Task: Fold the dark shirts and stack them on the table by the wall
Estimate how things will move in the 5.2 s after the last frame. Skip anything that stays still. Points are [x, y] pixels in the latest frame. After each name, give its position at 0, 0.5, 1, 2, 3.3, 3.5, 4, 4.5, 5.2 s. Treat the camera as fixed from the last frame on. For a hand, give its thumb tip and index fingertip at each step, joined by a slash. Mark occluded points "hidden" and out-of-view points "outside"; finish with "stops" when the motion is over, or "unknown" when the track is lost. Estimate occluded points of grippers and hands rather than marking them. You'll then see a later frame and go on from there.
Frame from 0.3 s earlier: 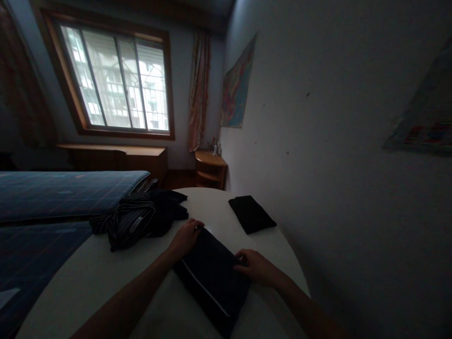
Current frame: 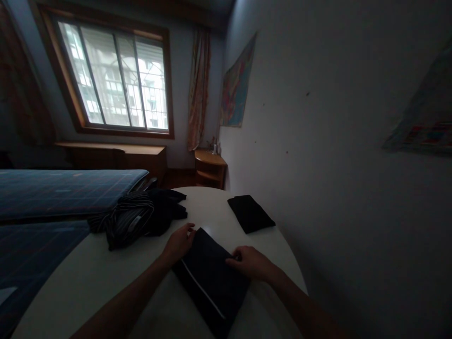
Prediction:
navy garment with white piping: [213, 277] [213, 275] [228, 247] [232, 196] [243, 197] [240, 200] stops
left hand: [193, 230]/[195, 226] [196, 256]/[193, 241] [199, 246]/[197, 232] [198, 249]/[196, 235] [198, 249]/[197, 236] [197, 249]/[197, 236] [198, 248]/[197, 236] [190, 237]/[191, 225] [148, 217]/[131, 211]
right hand: [228, 262]/[232, 263] [216, 256]/[221, 252] [238, 233]/[240, 231] [238, 193]/[237, 189] [251, 200]/[254, 197] [238, 206]/[246, 200] [234, 205]/[236, 202] [213, 234]/[216, 224] [213, 234]/[217, 224]

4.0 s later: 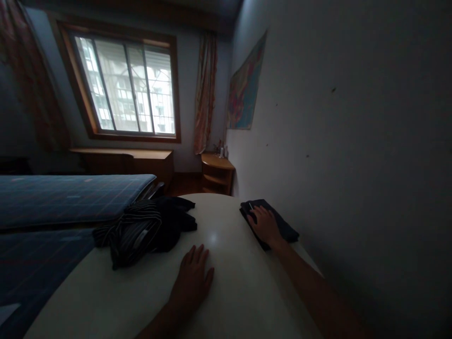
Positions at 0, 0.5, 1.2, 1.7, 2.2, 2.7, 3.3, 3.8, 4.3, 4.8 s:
dark polo shirt: [175, 220] [175, 220] [175, 220] [175, 220] [174, 217] [182, 214] [212, 248] [212, 238] [224, 238] [237, 240]
dark striped shirt: [131, 235] [131, 235] [122, 233] [123, 234] [123, 235] [122, 234] [149, 223] [146, 223] [141, 221] [143, 228]
left hand: [210, 268]/[208, 251] [201, 255]/[201, 240] [154, 231]/[136, 223] [170, 240]/[159, 225] [157, 236]/[157, 229] [136, 237]/[136, 228] [161, 235]/[151, 219] [176, 235]/[178, 214] [149, 233]/[155, 217] [134, 245]/[145, 230]
right hand: [248, 216]/[250, 211] [225, 250]/[228, 237] [226, 250]/[229, 237] [226, 250]/[228, 238] [177, 235]/[179, 226] [208, 197]/[207, 192] [235, 214]/[237, 200] [214, 251]/[215, 234] [246, 229]/[247, 225] [275, 224]/[276, 216]

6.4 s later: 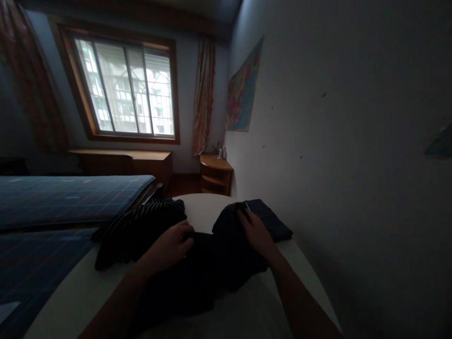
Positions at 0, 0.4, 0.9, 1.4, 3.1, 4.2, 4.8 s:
dark polo shirt: [209, 262] [209, 263] [200, 256] [215, 257] [202, 263] [193, 247] [199, 252]
left hand: [191, 245]/[196, 246] [209, 240]/[204, 210] [191, 221]/[189, 218] [195, 219]/[195, 210] [182, 247]/[187, 227] [188, 231]/[187, 224] [179, 249]/[184, 245]
right hand: [237, 211]/[232, 214] [218, 212]/[219, 214] [219, 248]/[215, 217] [243, 198]/[245, 194] [231, 250]/[230, 237] [226, 230]/[224, 232] [226, 236]/[226, 217]

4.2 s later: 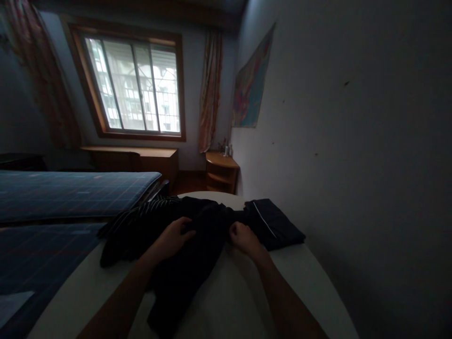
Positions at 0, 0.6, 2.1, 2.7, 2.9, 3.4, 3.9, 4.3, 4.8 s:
dark polo shirt: [198, 248] [204, 253] [218, 247] [209, 280] [205, 291] [209, 290] [207, 288] [206, 278] [206, 285]
left hand: [193, 232]/[192, 223] [184, 249]/[189, 245] unknown
right hand: [233, 231]/[230, 233] [232, 237]/[233, 217] [263, 232]/[263, 214] [284, 280]/[279, 260] [284, 320]/[273, 310] [287, 306]/[281, 294] [256, 334]/outside [247, 307]/[245, 314] outside

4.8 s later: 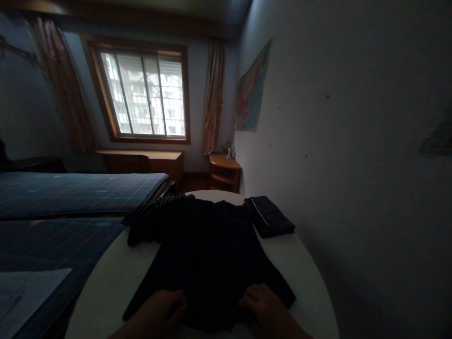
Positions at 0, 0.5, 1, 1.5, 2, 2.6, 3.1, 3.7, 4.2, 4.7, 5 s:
dark polo shirt: [210, 261] [214, 265] [215, 268] [218, 270] [216, 267] [218, 260] [219, 261] [213, 255] [218, 262] stops
left hand: [183, 308]/[181, 321] [183, 308]/[192, 303] [170, 288]/[180, 289] [179, 244]/[182, 238] [175, 234]/[176, 234] [156, 211]/[153, 209] [182, 214]/[188, 208] [188, 211]/[192, 212] [206, 231]/[206, 220] [201, 248]/[206, 233] [212, 251]/[212, 239]
right hand: [247, 321]/[238, 314] [251, 338]/[239, 323] [271, 287]/[253, 277] [266, 263]/[262, 261] [264, 226]/[263, 225] [277, 204]/[276, 205] [259, 210]/[256, 211] [219, 222]/[220, 221] [220, 219]/[222, 214] [228, 247]/[228, 238] [230, 248]/[230, 239]

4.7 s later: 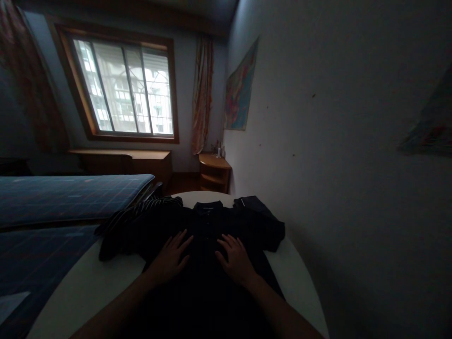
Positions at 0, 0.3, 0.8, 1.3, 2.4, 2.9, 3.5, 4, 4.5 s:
dark polo shirt: [205, 271] [205, 271] [205, 271] [214, 267] [211, 270] stops
left hand: [187, 255]/[193, 238] [199, 258]/[199, 245] [212, 251]/[214, 239] [210, 251]/[214, 241] [214, 253]/[221, 240] [214, 254]/[221, 242] stops
right hand: [216, 253]/[216, 242] [219, 253]/[218, 244] [252, 222]/[250, 219] [281, 226]/[282, 224] [247, 251]/[243, 239] [246, 254]/[245, 251] [241, 253]/[236, 245] [247, 234]/[242, 231] [256, 224]/[252, 222]

